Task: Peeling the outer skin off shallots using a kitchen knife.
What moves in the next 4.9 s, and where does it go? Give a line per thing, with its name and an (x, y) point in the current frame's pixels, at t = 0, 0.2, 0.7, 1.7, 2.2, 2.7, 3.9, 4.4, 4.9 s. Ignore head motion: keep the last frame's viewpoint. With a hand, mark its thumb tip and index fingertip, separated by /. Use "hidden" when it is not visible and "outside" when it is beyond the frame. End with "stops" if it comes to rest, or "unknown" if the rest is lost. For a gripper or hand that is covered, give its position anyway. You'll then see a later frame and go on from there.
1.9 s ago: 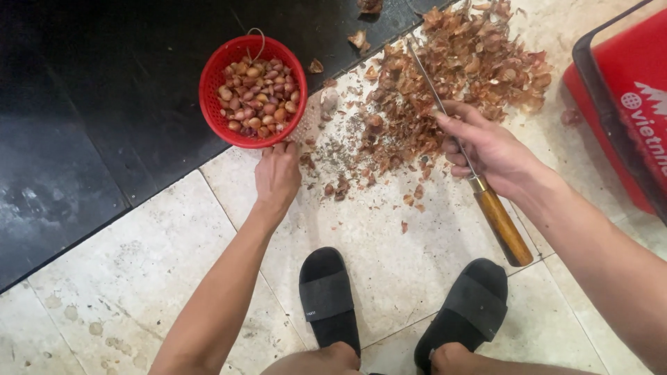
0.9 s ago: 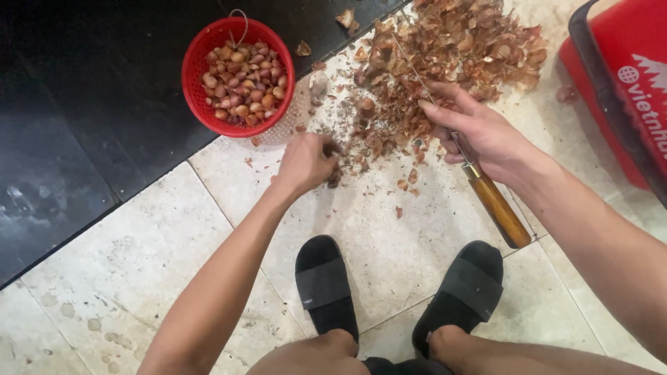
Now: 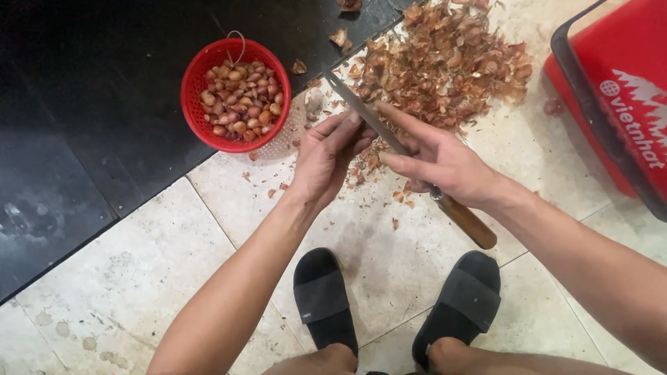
kitchen knife with wooden handle: (409, 160) (407, 154) (406, 147) (431, 134) (413, 161) (413, 155) (480, 149) (486, 144) (495, 135)
small brown shallot: (362, 125) (364, 121) (367, 124) (373, 110) (364, 109) (379, 109) hidden hidden hidden
white garlic bulb: (314, 101) (314, 101) (314, 101) (314, 101) (314, 101) (314, 101) (323, 112) (355, 134) (383, 141)
left hand: (351, 121)/(363, 110) (353, 120)/(365, 107) (357, 120)/(369, 106) (360, 115)/(368, 97) (353, 106)/(371, 112) (372, 119)/(378, 103) (318, 123)/(317, 112) (360, 144)/(359, 119) (384, 155)/(379, 132)
right hand: (389, 167)/(380, 107) (389, 163)/(378, 104) (389, 162)/(385, 99) (433, 123)/(398, 89) (406, 157)/(379, 100) (407, 144)/(387, 104) (458, 117)/(481, 90) (450, 114)/(478, 80) (387, 117)/(385, 126)

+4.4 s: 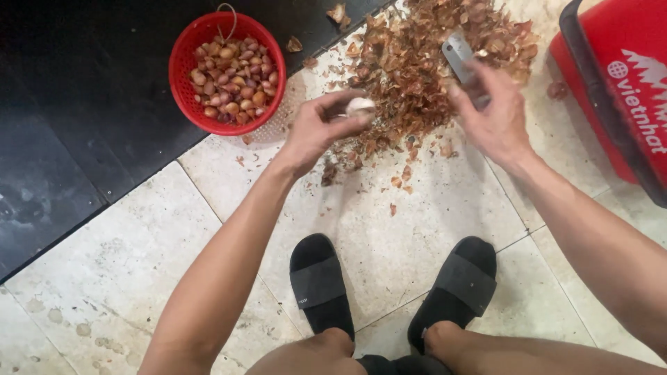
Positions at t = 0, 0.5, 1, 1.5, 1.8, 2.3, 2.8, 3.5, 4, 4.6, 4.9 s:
white garlic bulb: (360, 107) (392, 113) (387, 91) (388, 104) (383, 106) (375, 109) (393, 101) (387, 116) (385, 141) (383, 163) (378, 166)
left hand: (365, 117)/(364, 91) (390, 129)/(385, 104) (369, 93)/(375, 75) (370, 81)/(392, 128) (360, 97)/(393, 129) (370, 72)/(364, 130) (377, 80)/(394, 117) (361, 108)/(391, 131) (371, 135)/(384, 154) (370, 153)/(372, 176) (365, 155)/(374, 174)
right hand: (459, 89)/(491, 53) (395, 88)/(392, 99) (391, 101)/(388, 85) (377, 102)/(396, 111) (378, 100)/(389, 117) (364, 114)/(392, 122) (376, 99)/(391, 107) (372, 118)/(375, 121) (387, 141)/(372, 142) (403, 153)/(395, 157) (391, 157)/(384, 147)

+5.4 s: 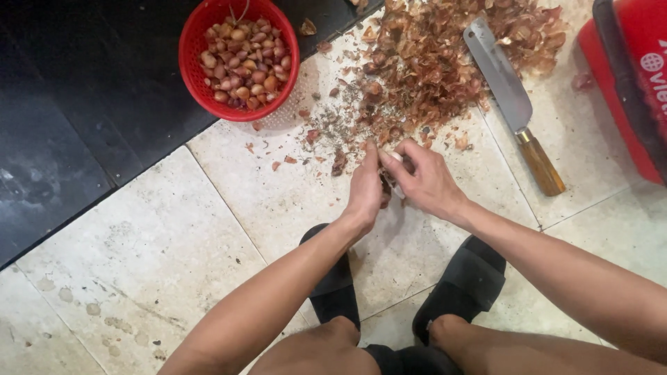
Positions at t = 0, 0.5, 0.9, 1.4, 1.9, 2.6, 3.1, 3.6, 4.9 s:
white garlic bulb: (391, 167) (392, 157) (392, 180) (399, 170) (396, 167) (395, 159) stops
left hand: (370, 145)/(392, 172) (374, 146)/(396, 174) (377, 146)/(390, 179) (387, 155)/(402, 179) (397, 171)/(394, 183) (401, 135)/(385, 151) (407, 128)/(381, 153) (417, 158)/(397, 171) (400, 105)/(411, 91)
right hand: (382, 161)/(394, 167) (386, 152)/(389, 157) (384, 161)/(394, 173) (398, 148)/(382, 167) (413, 151)/(418, 165) (398, 152)/(402, 154) (397, 151)/(394, 148) (406, 176)/(404, 169) (513, 84)/(524, 63)

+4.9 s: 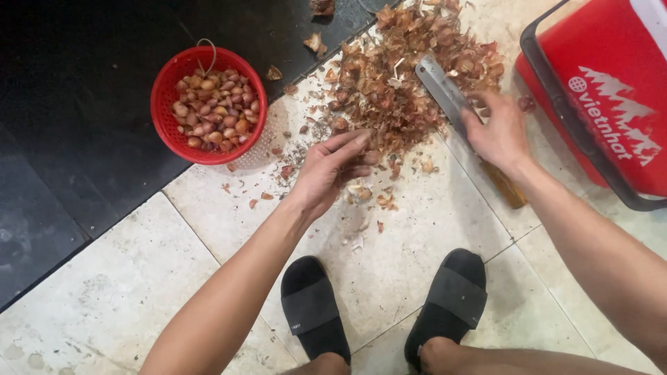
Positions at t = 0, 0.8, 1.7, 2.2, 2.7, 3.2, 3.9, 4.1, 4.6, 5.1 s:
kitchen knife with wooden handle: (471, 131) (463, 153) (398, 162) (398, 150) (414, 143) (417, 150) (413, 148) (418, 143) (418, 144) (406, 150)
garlic clove: hidden (356, 149) hidden hidden (365, 115) (365, 123) (363, 118) (364, 120) (351, 111) (356, 109)
garlic clove: hidden hidden hidden hidden (330, 125) (331, 136) (327, 129) (331, 133) (326, 154) hidden
left hand: (360, 143)/(370, 129) (348, 148)/(355, 138) (345, 137)/(352, 124) (351, 136)/(357, 122) (348, 118)/(353, 93) (362, 133)/(365, 118) (357, 132)/(359, 107) (358, 140)/(363, 110) (341, 123)/(347, 101) (344, 122)/(349, 99)
right hand: (463, 114)/(470, 95) (450, 121)/(448, 112) (373, 180)/(375, 109) (383, 172)/(375, 108) (422, 138)/(384, 114) (426, 144)/(382, 124) (413, 150)/(378, 115) (416, 140)/(383, 102) (408, 137)/(381, 95) (412, 143)/(369, 123)

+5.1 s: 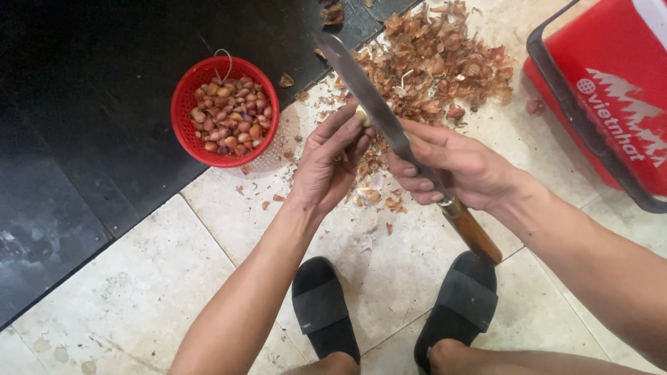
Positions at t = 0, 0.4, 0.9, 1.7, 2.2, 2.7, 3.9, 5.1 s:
kitchen knife with wooden handle: (411, 154) (407, 154) (414, 154) (421, 147) (434, 155) (441, 150) (422, 140) (425, 138)
garlic clove: (363, 116) (361, 116) (364, 123) (349, 128) (263, 92) stops
garlic clove: hidden hidden hidden hidden hidden (406, 114) (379, 106) (378, 108)
left hand: (351, 128)/(355, 106) (352, 127)/(357, 107) (361, 132)/(361, 116) (346, 134)/(356, 114) (248, 122)/(242, 113) (336, 125)/(339, 106) (379, 114)/(382, 92) (372, 120)/(380, 101)
right hand: (416, 147)/(374, 129) (413, 147)/(374, 122) (415, 147)/(377, 112) (433, 135)/(393, 132) (414, 132)/(396, 110) (416, 123)/(424, 92) (403, 147)/(405, 79) (413, 156)/(398, 88)

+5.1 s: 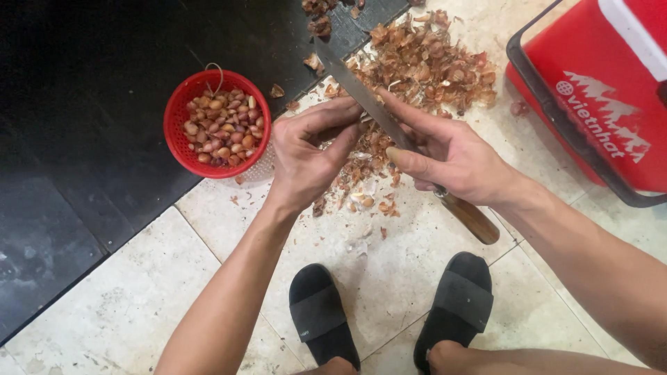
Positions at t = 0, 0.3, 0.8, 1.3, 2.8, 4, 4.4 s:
kitchen knife with wooden handle: (407, 145) (406, 143) (414, 142) (434, 135) (405, 158) stops
garlic clove: (362, 117) (366, 115) (374, 108) (374, 107) (352, 105) (354, 116) (353, 116)
left hand: (356, 128)/(363, 110) (359, 129)/(367, 112) (365, 125)/(373, 114) (357, 127)/(365, 92) (348, 122)/(348, 91) (347, 125)/(345, 103) (350, 127)/(346, 110)
right hand: (397, 162)/(380, 96) (402, 161)/(382, 97) (414, 153)/(383, 93) (454, 130)/(412, 125) (414, 153)/(370, 125) (425, 161)/(370, 128) (418, 163)/(369, 115)

